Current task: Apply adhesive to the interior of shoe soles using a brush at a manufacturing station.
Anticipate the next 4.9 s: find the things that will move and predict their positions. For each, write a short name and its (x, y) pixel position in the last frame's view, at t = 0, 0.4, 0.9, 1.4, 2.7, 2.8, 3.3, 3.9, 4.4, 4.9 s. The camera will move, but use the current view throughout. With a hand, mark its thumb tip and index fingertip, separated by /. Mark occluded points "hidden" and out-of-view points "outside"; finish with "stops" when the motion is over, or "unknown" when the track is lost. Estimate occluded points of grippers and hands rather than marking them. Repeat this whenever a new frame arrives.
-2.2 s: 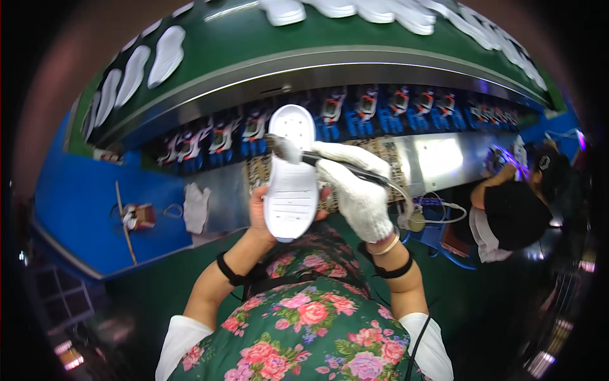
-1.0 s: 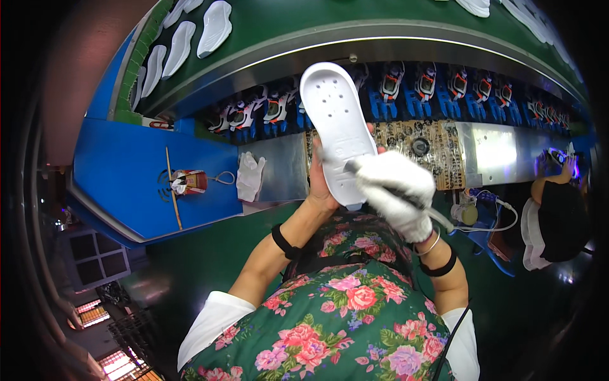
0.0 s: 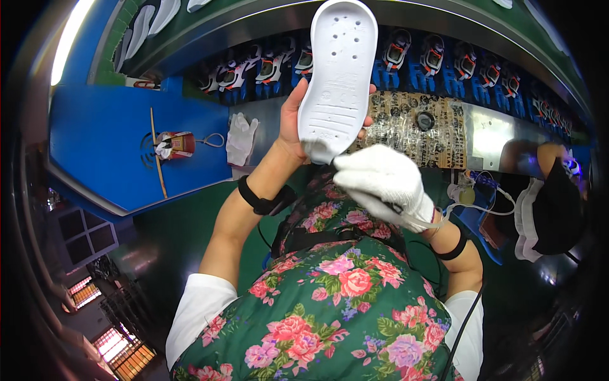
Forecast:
glue brush with feed tube: (335, 164) (336, 165) (364, 126) (428, 117) (468, 171) (466, 169) (471, 132) (449, 111) (438, 137) (443, 151)
white shoe sole: (338, 81) (350, 80) (350, 94) outside outside stops
white shoe sole: hidden hidden hidden hidden outside outside (388, 78) (419, 147) (428, 154) (417, 149)
left hand: (291, 74)/(355, 68) (304, 69)/(361, 74) (318, 84)/(362, 87) (214, 14)/outside outside outside (369, 97)/(374, 90) (364, 119)/(427, 123) (376, 125)/(431, 126) (364, 118)/(410, 113)
right hand: (354, 182)/(346, 175) (355, 192)/(343, 182) (381, 135)/(379, 120) (439, 127)/(439, 112) (474, 178)/(475, 169) (474, 176)/(475, 168) (482, 140)/(478, 122) (451, 134)/(458, 116) (442, 165)/(444, 153) (442, 185)/(446, 174)

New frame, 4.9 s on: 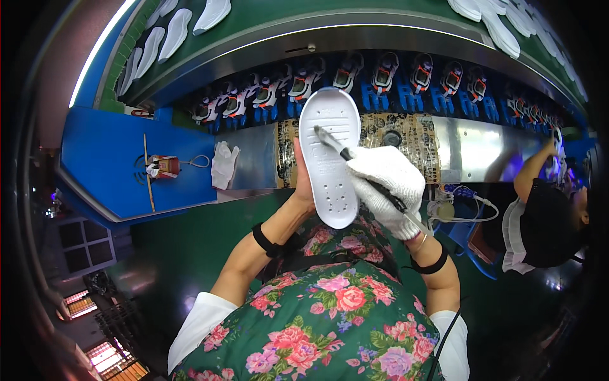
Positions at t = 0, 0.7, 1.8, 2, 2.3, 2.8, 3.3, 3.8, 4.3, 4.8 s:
glue brush with feed tube: (345, 154) (332, 184) (354, 134) (342, 147) (335, 148) (344, 118) (336, 135) (323, 170) (331, 166) (329, 192)
white shoe sole: (329, 157) (321, 124) (327, 133) (318, 140) (313, 133) (340, 141) (322, 118) (316, 100) (324, 96) (340, 95)
left hand: (290, 138)/(340, 129) (278, 113)/(343, 120) (318, 119)/(349, 122) (321, 143)/(342, 142) (278, 136)/(325, 128) (316, 145)/(355, 147) (295, 124)/(346, 117) (282, 107)/(349, 104) (285, 96)/(349, 97) (296, 94)/(362, 97)
right hand: (353, 186)/(348, 174) (340, 206)/(332, 195) (365, 144)/(363, 131) (353, 158)/(351, 147) (347, 168)/(344, 154) (351, 163)/(338, 138) (343, 168)/(339, 151) (331, 182)/(320, 170) (340, 187)/(333, 178) (346, 210)/(340, 198)

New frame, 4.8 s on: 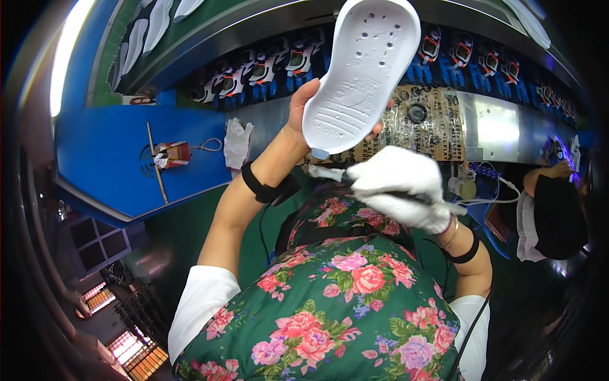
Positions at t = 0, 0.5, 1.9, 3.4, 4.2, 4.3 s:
glue brush with feed tube: (348, 176) (348, 177) (439, 139) (388, 102) (357, 173) (367, 157)
white shoe sole: (360, 76) (355, 77) outside stops
white shoe sole: hidden hidden outside (364, 137) (347, 106) (349, 105)
left hand: (307, 73)/(378, 74) (312, 71)/(372, 74) outside (311, 116)/(381, 115) (298, 96)/(373, 125) (296, 95)/(373, 125)
right hand: (366, 194)/(361, 183) (366, 179)/(363, 169) (451, 146)/(451, 134) (390, 139)/(391, 121) (377, 188)/(370, 175) (381, 184)/(376, 170)

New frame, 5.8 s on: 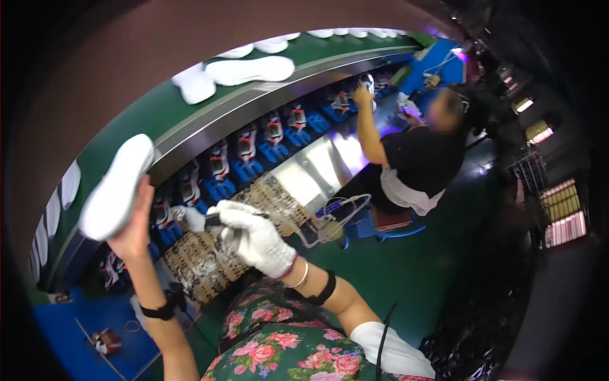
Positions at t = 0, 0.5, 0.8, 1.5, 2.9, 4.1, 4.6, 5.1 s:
glue brush with feed tube: (214, 220) (200, 243) (190, 248) (190, 264) (212, 277) (213, 248) (251, 230) (276, 220)
white shoe sole: (117, 187) (205, 257) (212, 260) (185, 244) (190, 233) (175, 246) (90, 164) (90, 164)
white shoe sole: (194, 84) (194, 84) (194, 84) (194, 84) (194, 84) (194, 84) (194, 84) (156, 118)
left hand: (102, 203)/(120, 170) (181, 263)/(219, 246) (195, 269)/(220, 252) (166, 253)/(198, 225) (160, 243)/(202, 221) (151, 259)/(186, 231) (101, 167)/(128, 142) (173, 128)/(158, 134)
right hand: (228, 213)/(221, 205) (216, 250)/(209, 237) (208, 265)/(194, 259) (212, 273)/(199, 267) (229, 289)/(221, 284) (226, 245)/(218, 236) (264, 228)/(256, 220) (285, 216)/(280, 210)

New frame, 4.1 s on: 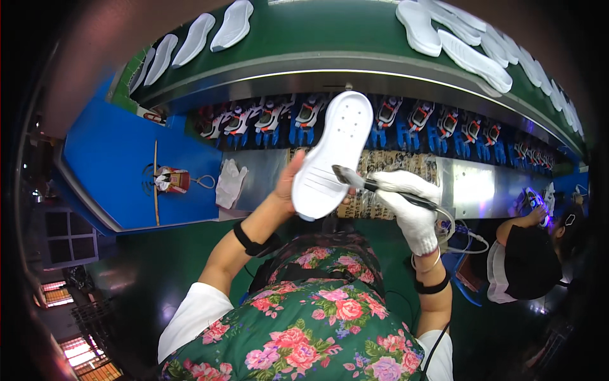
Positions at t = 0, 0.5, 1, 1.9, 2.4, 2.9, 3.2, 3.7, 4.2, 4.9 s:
glue brush with feed tube: (371, 185) (398, 194) (420, 201) (373, 170) (386, 167) (344, 202) (341, 216) (345, 223) (353, 220) (413, 139)
white shoe sole: (333, 155) (294, 24) stops
white shoe sole: (419, 28) (419, 28) (402, 39) (353, 192) (364, 196) (356, 185) (358, 177) (356, 169) (378, 172) (395, 97)
left hand: (298, 149)/(347, 149) (290, 39)/(331, 37) (393, 58)/(374, 52) (307, 171)/(367, 178) (317, 169)/(372, 171) (304, 162)/(356, 160) (301, 157)/(362, 171) (295, 144)/(353, 160) (325, 130)/(376, 158) (303, 86)/(351, 78)
right hand: (384, 192)/(385, 179) (410, 200)/(409, 189) (430, 205)/(428, 196) (379, 188)/(384, 171) (378, 198)/(382, 183) (360, 220)/(358, 209) (355, 233)/(352, 222) (351, 249)/(345, 240) (358, 247)/(353, 240) (431, 149)/(428, 133)

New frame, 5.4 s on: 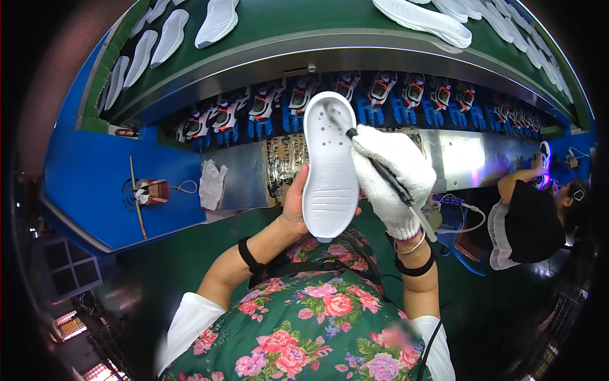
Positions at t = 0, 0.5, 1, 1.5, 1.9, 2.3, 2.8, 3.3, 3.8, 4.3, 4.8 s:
glue brush with feed tube: (352, 133) (336, 148) (302, 185) (307, 195) (302, 218) (307, 212) (303, 223) (343, 159) (388, 171) (408, 177) (421, 171)
white shoe sole: (330, 167) (320, 168) (304, 147) (298, 144) (298, 143) (305, 149) (316, 142) (316, 148) outside stops
white shoe sole: (423, 21) (423, 21) (423, 21) (423, 21) (423, 21) (423, 21) (423, 21) (423, 21) (423, 21) (422, 1) (314, 189)
left hand: (300, 161)/(346, 163) (296, 166)/(333, 163) (280, 149)/(329, 138) (270, 141)/(324, 132) (263, 137)/(325, 131) (268, 138)/(331, 136) (283, 131)/(337, 136) (289, 138)/(333, 140) (238, 29)/(286, 16) (383, 18)/(366, 8) (302, 148)/(298, 127)
right hand: (359, 159)/(359, 142) (342, 180)/(338, 166) (323, 200)/(317, 189) (317, 221)/(311, 210) (319, 228)/(314, 220) (321, 228)/(317, 217) (318, 235)/(315, 225) (356, 175)/(354, 165) (399, 180)/(401, 168) (419, 184)/(419, 173) (432, 176)/(428, 162)

